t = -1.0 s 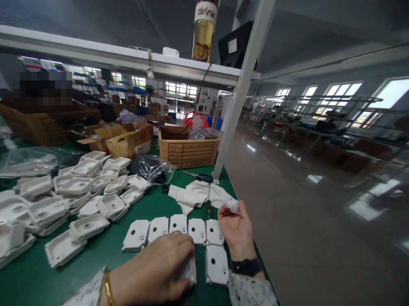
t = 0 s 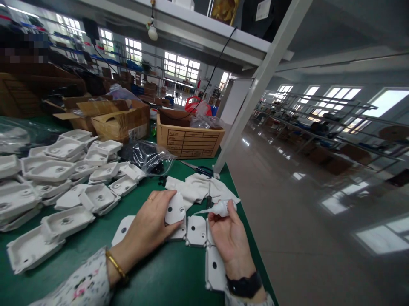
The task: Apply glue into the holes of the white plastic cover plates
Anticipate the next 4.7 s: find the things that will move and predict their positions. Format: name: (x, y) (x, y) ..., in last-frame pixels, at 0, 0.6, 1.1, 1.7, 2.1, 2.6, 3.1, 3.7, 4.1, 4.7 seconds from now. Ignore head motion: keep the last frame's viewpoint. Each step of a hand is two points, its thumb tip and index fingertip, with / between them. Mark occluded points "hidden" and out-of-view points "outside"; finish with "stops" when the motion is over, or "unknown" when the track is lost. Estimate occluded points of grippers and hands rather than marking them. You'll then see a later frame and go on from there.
small glue bottle: (221, 208) (224, 207) (225, 207) (227, 207) (228, 209) (229, 214) (229, 218) (230, 217) (229, 219) (208, 255)
left hand: (178, 218)/(179, 195) (178, 217)/(175, 191) (178, 218)/(176, 193) (178, 220)/(178, 193) (180, 221)/(179, 196) (181, 225)/(182, 198) (183, 226)/(184, 199) (184, 227)/(183, 199) (183, 225)/(183, 198) (181, 219)/(174, 195)
right hand: (228, 201)/(226, 199) (229, 197)/(227, 195) (230, 199)/(227, 197) (226, 200)/(225, 200) (222, 207)/(224, 201) (219, 213)/(222, 206) (215, 216)/(220, 210) (219, 217)/(222, 209) (217, 216)/(221, 211) (190, 245)/(200, 231)

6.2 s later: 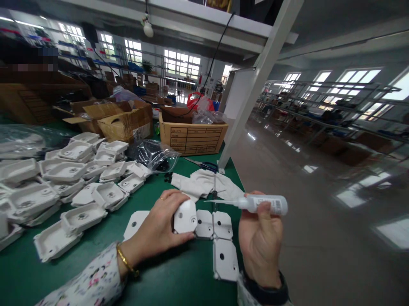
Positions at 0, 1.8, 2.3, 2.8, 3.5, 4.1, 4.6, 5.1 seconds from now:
small glue bottle: (261, 204) hidden hidden (229, 200) hidden hidden (225, 203) (234, 203)
white plastic cover plate: (185, 217) hidden hidden (198, 256) stops
white plastic cover plate: (109, 194) hidden hidden (179, 208) (177, 199) (181, 201) (184, 203) (184, 205)

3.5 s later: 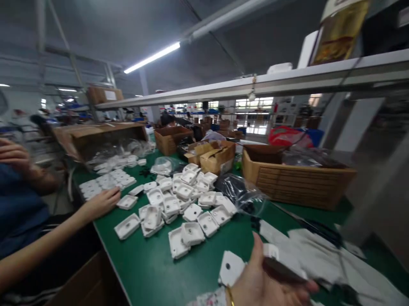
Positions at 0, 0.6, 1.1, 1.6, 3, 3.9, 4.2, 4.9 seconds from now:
white plastic cover plate: (283, 262) (290, 268) (297, 274) (299, 278) (298, 279) (301, 282) (303, 284) (296, 277)

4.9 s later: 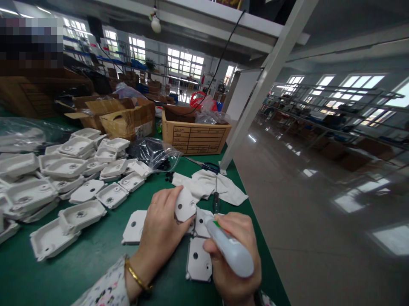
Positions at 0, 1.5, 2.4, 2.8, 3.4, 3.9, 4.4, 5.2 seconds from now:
small glue bottle: (230, 248) (249, 216) (241, 203) (244, 205) (237, 205) (234, 206) (229, 209) (238, 208)
white plastic cover plate: (185, 205) (187, 206) (177, 211) (163, 265) (171, 266) stops
white plastic cover plate: (82, 216) (82, 216) (82, 216) (82, 216) (85, 210) (165, 188) (182, 224) (181, 226)
left hand: (188, 212)/(183, 188) (191, 215)/(186, 189) (185, 214)/(176, 189) (170, 281)/(165, 254) (90, 225)/(71, 228) (155, 186)/(167, 181) (180, 204)/(199, 208) (178, 202)/(200, 213)
right hand: (207, 242)/(218, 224) (242, 213)/(243, 204) (255, 196)/(249, 195) (256, 197)/(252, 198) (246, 198)/(245, 197) (243, 197)/(239, 196) (237, 198)/(235, 198) (240, 200)/(239, 197)

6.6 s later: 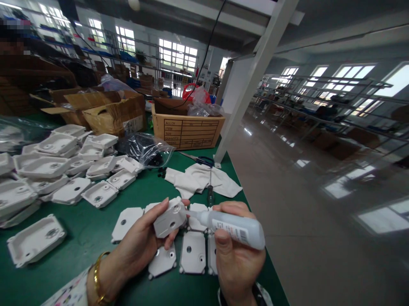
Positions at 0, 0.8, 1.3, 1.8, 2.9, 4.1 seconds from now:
small glue bottle: (233, 228) (211, 269) (186, 277) (207, 263) (256, 195) (245, 194)
white plastic cover plate: (170, 218) (170, 218) (168, 216) (165, 220) (167, 214) (117, 265)
left hand: (172, 200)/(187, 202) (166, 196)/(187, 203) (162, 193)/(188, 203) (161, 193)/(187, 208) (156, 190)/(181, 204) (128, 248)/(118, 236)
right hand: (218, 228)/(224, 212) (190, 251)/(205, 237) (178, 257)/(183, 251) (184, 262)/(200, 235) (265, 188)/(259, 190) (254, 190)/(249, 192)

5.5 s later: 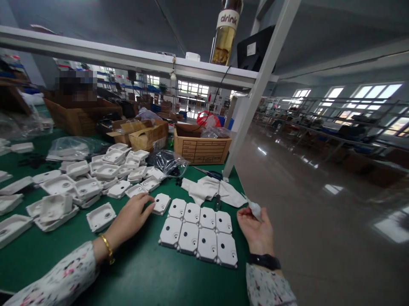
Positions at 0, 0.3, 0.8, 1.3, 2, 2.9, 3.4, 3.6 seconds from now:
small glue bottle: (254, 209) (246, 203) (249, 203) (246, 203) (227, 201) (231, 199) stops
white plastic cover plate: (101, 218) (101, 218) (114, 211) (120, 223) (192, 201) stops
left hand: (157, 205)/(156, 203) (161, 210)/(160, 199) (122, 207)/(113, 194) (126, 231)/(124, 212) (194, 208)/(190, 188) stops
right hand: (259, 208)/(256, 208) (251, 201)/(248, 201) (250, 204)/(248, 200) (247, 205)/(245, 201) (235, 195)/(233, 195) (233, 191)/(232, 192) (231, 192)/(231, 193) (230, 194)/(231, 194)

